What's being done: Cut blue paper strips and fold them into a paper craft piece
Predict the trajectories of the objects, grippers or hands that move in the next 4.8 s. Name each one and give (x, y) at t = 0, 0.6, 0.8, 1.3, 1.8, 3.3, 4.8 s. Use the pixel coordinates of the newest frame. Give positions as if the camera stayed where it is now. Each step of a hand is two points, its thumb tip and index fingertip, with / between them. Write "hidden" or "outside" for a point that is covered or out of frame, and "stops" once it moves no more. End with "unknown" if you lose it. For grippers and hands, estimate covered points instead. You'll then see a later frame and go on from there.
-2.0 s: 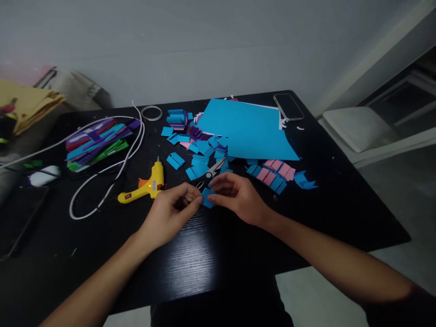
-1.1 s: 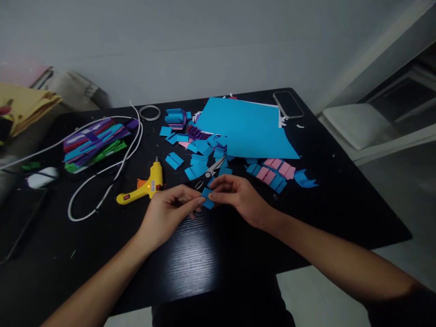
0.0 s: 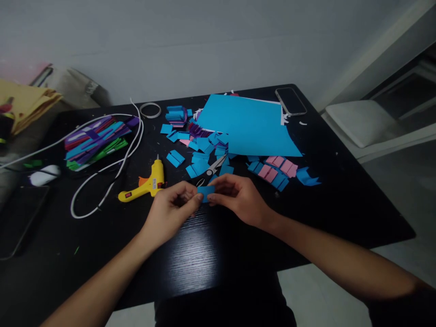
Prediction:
small folded blue paper piece: (206, 193) (207, 191) (212, 188) (214, 182) (216, 178) (212, 178) (213, 185)
yellow hot glue gun: (152, 183) (152, 183) (152, 183) (152, 183) (157, 180) (174, 188) (155, 179)
left hand: (204, 195)/(200, 200) (207, 195)/(203, 204) (202, 195)/(204, 197) (202, 195)/(210, 187) (150, 192)/(152, 179) (180, 194)/(173, 200) (155, 186)/(148, 173)
right hand: (204, 202)/(209, 189) (208, 193)/(209, 182) (212, 185)/(211, 179) (212, 182)/(217, 178) (210, 190)/(221, 180) (214, 184)/(218, 174) (210, 187)/(223, 183)

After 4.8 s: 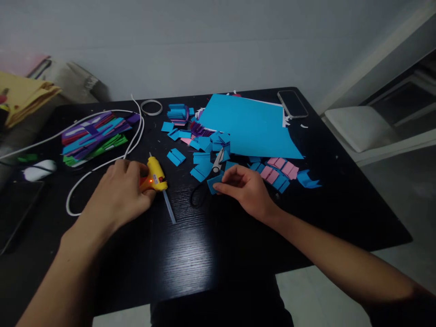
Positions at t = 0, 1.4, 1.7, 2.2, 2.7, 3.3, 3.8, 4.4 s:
small folded blue paper piece: (215, 184) (208, 188) (208, 190) (204, 195) (208, 198) (208, 201) (207, 198) (206, 203)
left hand: (154, 185)/(148, 171) (203, 193)/(199, 198) (206, 198)/(196, 207) (207, 200)/(201, 204) (209, 201)/(205, 210) (209, 203)/(195, 213) (208, 197)/(200, 206) (205, 194)/(205, 199)
right hand: (212, 187)/(224, 183) (206, 200)/(215, 183) (207, 201)/(212, 189) (207, 199)/(207, 192) (207, 199)/(208, 183) (206, 200)/(212, 190) (206, 199)/(208, 192) (205, 203)/(208, 195)

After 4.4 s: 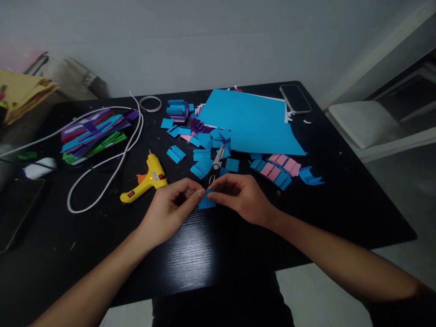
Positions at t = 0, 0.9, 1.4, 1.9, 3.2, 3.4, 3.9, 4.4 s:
small folded blue paper piece: (206, 200) (207, 190) (209, 191) (207, 192) stops
right hand: (205, 200)/(208, 192) (209, 195)/(212, 180) (207, 197)/(212, 180) (207, 198)/(211, 181) (208, 193)/(211, 192) (207, 194)/(211, 191) (206, 194)/(210, 193) (208, 194)/(208, 190)

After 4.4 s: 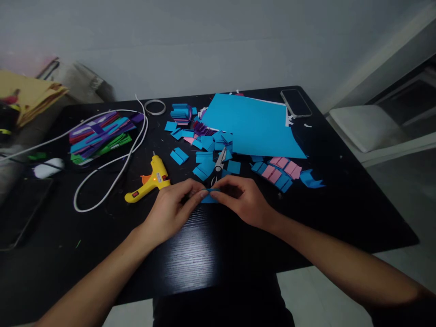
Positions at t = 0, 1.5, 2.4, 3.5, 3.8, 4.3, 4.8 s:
small folded blue paper piece: (208, 196) (217, 175) (216, 175) (220, 168) (221, 173) (218, 182) (213, 190)
yellow hot glue gun: (154, 179) (157, 163) (181, 183) (164, 169) (155, 169) (157, 173) (153, 176)
left hand: (206, 194)/(206, 196) (157, 178)/(155, 166) (187, 191)/(180, 191) (171, 177)/(165, 171) (156, 177)/(150, 171) (155, 177)/(153, 166) (206, 193)/(203, 196)
right hand: (210, 195)/(210, 192) (219, 177)/(222, 173) (217, 181)/(221, 173) (224, 172)/(226, 166) (226, 168)/(226, 170) (217, 183)/(228, 176) (209, 199)/(215, 183)

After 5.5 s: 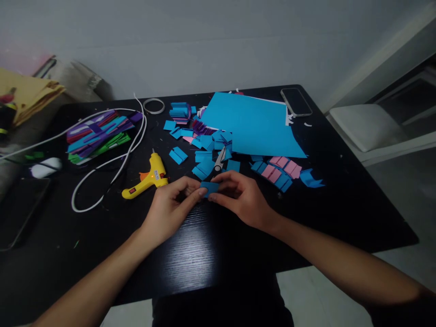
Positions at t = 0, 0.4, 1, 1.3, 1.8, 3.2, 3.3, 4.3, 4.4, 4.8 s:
left hand: (206, 190)/(202, 193) (207, 194)/(199, 204) (206, 194)/(199, 204) (205, 193)/(199, 203) (206, 195)/(200, 202) (202, 193)/(197, 202) (202, 193)/(198, 202) (204, 188)/(197, 202) (204, 186)/(197, 205) (204, 197)/(205, 194)
right hand: (207, 198)/(212, 182) (207, 199)/(209, 188) (206, 198)/(212, 200) (206, 198)/(210, 201) (207, 198)/(214, 201) (206, 198)/(210, 195) (206, 198)/(210, 195) (211, 201)/(210, 187) (211, 198)/(209, 192) (209, 195)/(210, 191)

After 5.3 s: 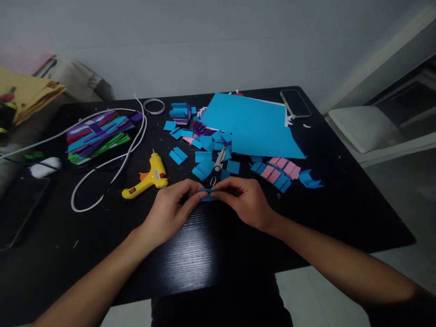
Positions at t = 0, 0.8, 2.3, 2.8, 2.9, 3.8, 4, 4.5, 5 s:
left hand: (205, 194)/(204, 195) (202, 198)/(204, 199) (199, 196)/(204, 190) (194, 195)/(202, 189) (195, 194)/(197, 187) (202, 196)/(199, 187) (202, 195)/(199, 186) (198, 192)/(194, 182) (202, 196)/(201, 191)
right hand: (209, 195)/(210, 193) (209, 196)/(206, 194) (210, 197)/(209, 189) (211, 193)/(215, 185) (210, 194)/(217, 183) (209, 195)/(214, 182) (211, 197)/(215, 183) (215, 194)/(215, 180) (208, 198)/(207, 195)

